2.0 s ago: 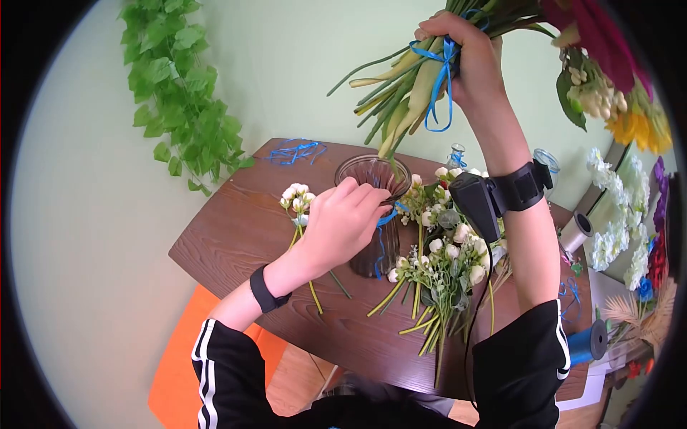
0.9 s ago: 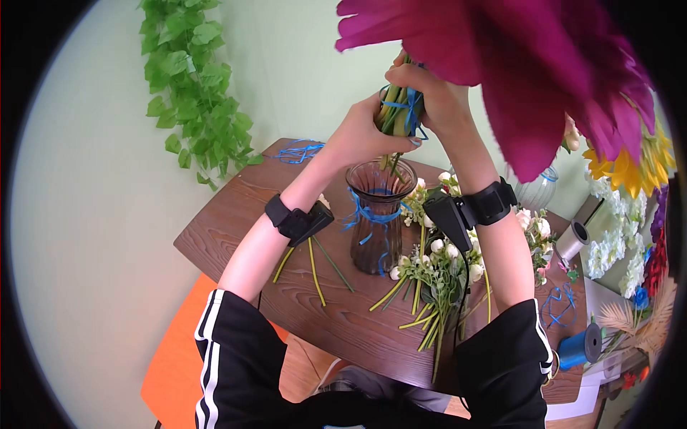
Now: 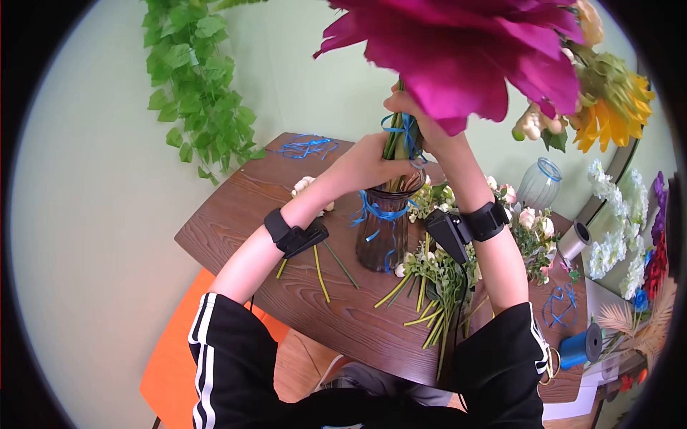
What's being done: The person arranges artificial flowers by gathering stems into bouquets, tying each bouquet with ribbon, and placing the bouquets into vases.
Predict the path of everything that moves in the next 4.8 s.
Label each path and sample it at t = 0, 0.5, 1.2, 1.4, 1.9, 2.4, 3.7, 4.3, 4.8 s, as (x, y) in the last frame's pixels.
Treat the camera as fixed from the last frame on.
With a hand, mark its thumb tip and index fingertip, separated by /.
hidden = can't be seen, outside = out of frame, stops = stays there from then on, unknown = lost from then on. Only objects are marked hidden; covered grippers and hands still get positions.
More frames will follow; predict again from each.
large multicolored bouquet: (478, 59) (459, 63) (444, 83) (434, 88) (426, 65) (381, 91) (392, 118) (385, 129) (392, 126)
left hand: (408, 170)/(406, 152) (406, 182)/(396, 158) (410, 181)/(400, 140) (404, 178)/(401, 142) (405, 175)/(394, 137) (388, 192)/(384, 147) (397, 135)/(387, 98) (388, 145)/(381, 110) (384, 147)/(378, 114)
right hand: (389, 98)/(398, 79) (392, 112)/(402, 101) (392, 123)/(404, 94) (392, 125)/(402, 95) (383, 122)/(388, 91) (370, 142)/(372, 120) (410, 172)/(410, 146) (404, 165)/(404, 142) (404, 156)/(402, 137)

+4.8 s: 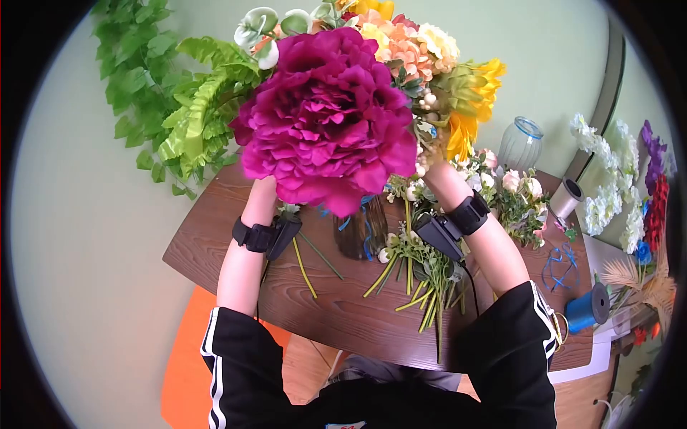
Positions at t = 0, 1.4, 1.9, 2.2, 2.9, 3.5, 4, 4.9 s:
large multicolored bouquet: (343, 107) (347, 125) (344, 109) (350, 99) (354, 94) (362, 91) (363, 139) (342, 109)
left hand: (338, 130)/(330, 98) (326, 200)/(325, 160) (352, 184)/(346, 157) (370, 186)/(344, 156) (328, 158)/(321, 143) (354, 177)/(347, 130) (330, 207)/(327, 178) (350, 181)/(341, 157)
right hand: (360, 137)/(357, 116) (370, 202)/(362, 177) (360, 180)/(354, 164) (369, 154)/(363, 149) (374, 154)/(368, 142) (354, 180)/(357, 156) (389, 219)/(385, 190) (384, 180)/(384, 160)

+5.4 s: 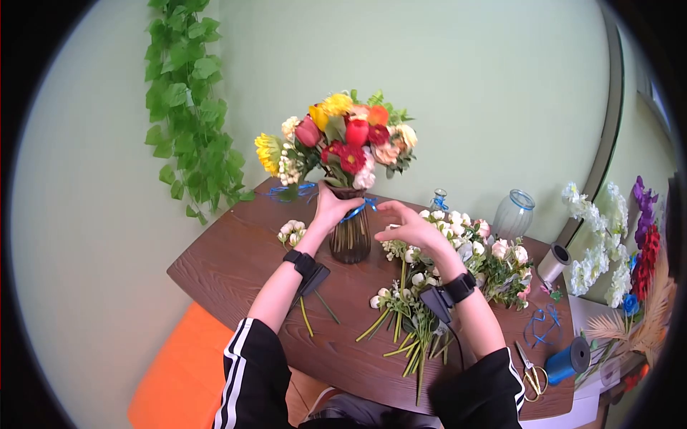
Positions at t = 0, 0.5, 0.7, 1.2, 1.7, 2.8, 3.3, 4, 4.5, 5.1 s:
large multicolored bouquet: (338, 137) (366, 129) (378, 128) (376, 135) stops
dark glass vase with blue ribbon: (349, 227) (372, 209) (383, 202) (377, 206) stops
bunch of pale pink peonies: (292, 236) (292, 236) (292, 236) (292, 236) (302, 246) (449, 193) (356, 200) (413, 214) (322, 131) (358, 134)
left hand: (362, 200)/(335, 179) (379, 182)/(358, 162) (386, 177)/(369, 158) (382, 217)/(366, 182) (322, 233)/(302, 240) (428, 248)/(430, 234) (381, 236)/(383, 248) (417, 283)/(414, 253) (365, 190)/(371, 203) (395, 189)/(399, 202)
right hand: (378, 238)/(379, 210) (474, 265)/(467, 250) (504, 258)/(497, 244) (473, 263)/(471, 251) (452, 281)/(454, 267) (444, 248)/(433, 234) (429, 240)/(415, 240) (407, 261)/(408, 253) (400, 283)/(409, 279) (387, 288)/(403, 279)

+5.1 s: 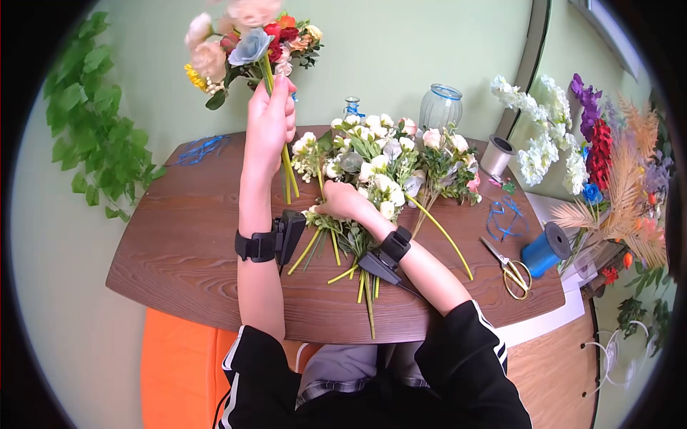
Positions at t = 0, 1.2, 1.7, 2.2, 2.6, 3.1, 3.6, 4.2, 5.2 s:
bunch of pale pink peonies: (238, 45) (274, 11) (348, 43) (333, 94) (292, 95) (219, 46) (201, 29) (193, 36) (219, 34)
cream berry sprig: (308, 163) (374, 19) (450, 48) (385, 44) (331, 39) (293, 11) (359, 48) (350, 146) (347, 145)
pale peony stem: hidden hidden hidden hidden hidden hidden hidden (372, 177) (383, 120)
left hand: (282, 76)/(291, 91) (320, 80)/(340, 83) (368, 102)/(381, 91) (347, 131)/(347, 120) (333, 86)/(358, 92) (305, 75)/(325, 78) (271, 74)/(290, 81) (262, 73)/(283, 84) (281, 75)/(299, 84)
right hand: (316, 210)/(331, 197) (416, 88)/(400, 92) (409, 104)/(409, 122) (371, 111)/(358, 106) (354, 115)/(353, 122) (336, 129)/(333, 130) (424, 111)/(423, 125) (420, 185)/(425, 185) (418, 156)/(418, 156)

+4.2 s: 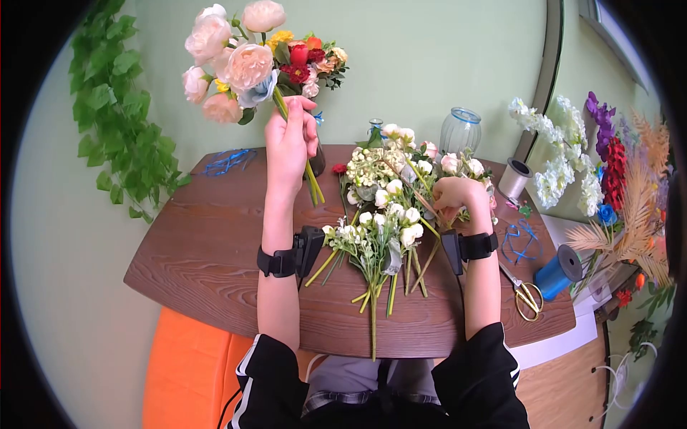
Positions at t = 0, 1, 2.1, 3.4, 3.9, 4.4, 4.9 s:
bunch of pale pink peonies: (236, 66) (257, 64) (414, 105) (248, 60) (213, 66) (225, 62) (224, 63)
cream berry sprig: (372, 168) (370, 169) hidden (420, 118) (408, 150) stops
pale peony stem: (393, 198) (405, 145) (463, 96) hidden hidden hidden hidden
red and yellow flower stem: (339, 172) (339, 172) (339, 172) (339, 172) (339, 172) (339, 172) (352, 146)
left hand: (294, 97)/(312, 108) (311, 101)/(328, 109) (417, 149)/(418, 162) (299, 97)/(309, 127) (272, 93)/(288, 124) (264, 96)/(276, 127) (256, 100)/(268, 129)
right hand: (439, 208)/(444, 207) (436, 181)/(437, 181) (433, 128)/(427, 109) (430, 156)/(434, 151) (415, 182)/(430, 166) (345, 222)/(347, 222) (345, 214)/(330, 214)

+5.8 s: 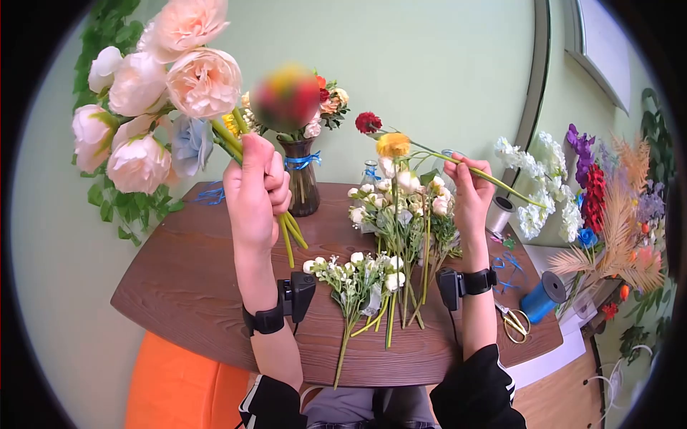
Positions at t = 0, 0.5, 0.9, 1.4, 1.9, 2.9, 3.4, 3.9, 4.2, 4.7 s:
bunch of pale pink peonies: (166, 97) (197, 89) (205, 92) (204, 95) (205, 98) (208, 105) (212, 104) (212, 102) (215, 101) (213, 107)
red and yellow flower stem: (384, 135) (392, 130) (372, 178) (379, 189) (381, 188) (449, 173) (447, 185) (432, 190) stops
bunch of white flowers and greenery: (397, 209) (397, 209) (397, 209) (397, 209) (408, 220) (433, 196) (431, 209) (417, 213) stops
left hand: (244, 136)/(263, 168) (266, 134)/(277, 171) (271, 135)/(281, 167) (275, 134)/(285, 169) unknown
right hand: (464, 164)/(463, 159) (456, 168)/(457, 166) (424, 229)/(418, 225) (399, 268)/(389, 251) (383, 253)/(402, 241) (425, 224)/(442, 219) (427, 236)/(448, 213) (424, 232)/(433, 211) (404, 245)/(404, 240) (393, 255)/(397, 250)

